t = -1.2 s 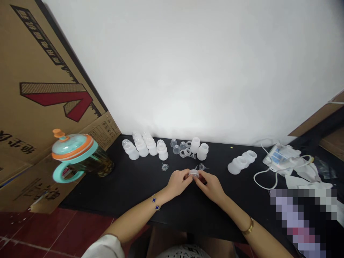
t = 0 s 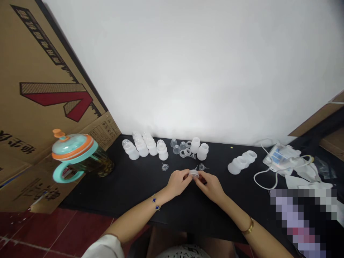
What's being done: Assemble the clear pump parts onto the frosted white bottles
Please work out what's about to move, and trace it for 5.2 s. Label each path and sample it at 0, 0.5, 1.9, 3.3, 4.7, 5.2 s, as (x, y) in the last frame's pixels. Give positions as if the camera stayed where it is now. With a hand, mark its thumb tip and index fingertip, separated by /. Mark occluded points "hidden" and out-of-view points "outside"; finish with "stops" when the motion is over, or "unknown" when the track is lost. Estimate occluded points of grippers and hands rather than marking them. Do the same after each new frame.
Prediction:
left hand: (192, 174)/(186, 182) (194, 174)/(194, 179) (192, 174)/(188, 181) (192, 174)/(191, 180) (192, 176)/(186, 183) (192, 176)/(186, 183)

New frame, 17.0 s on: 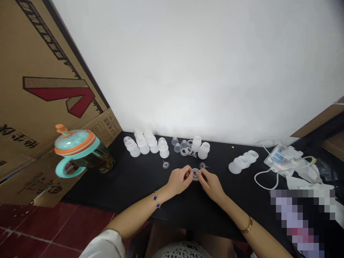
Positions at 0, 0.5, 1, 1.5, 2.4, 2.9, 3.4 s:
left hand: (193, 173)/(191, 177) (192, 173)/(189, 179) (191, 174)/(189, 180) (193, 174)/(194, 174) (194, 172)/(194, 170) stops
right hand: (197, 173)/(200, 180) (197, 174)/(199, 182) (196, 175)/(200, 182) (197, 172)/(199, 178) (198, 173)/(197, 168) (198, 174)/(196, 171) (197, 174)/(196, 172)

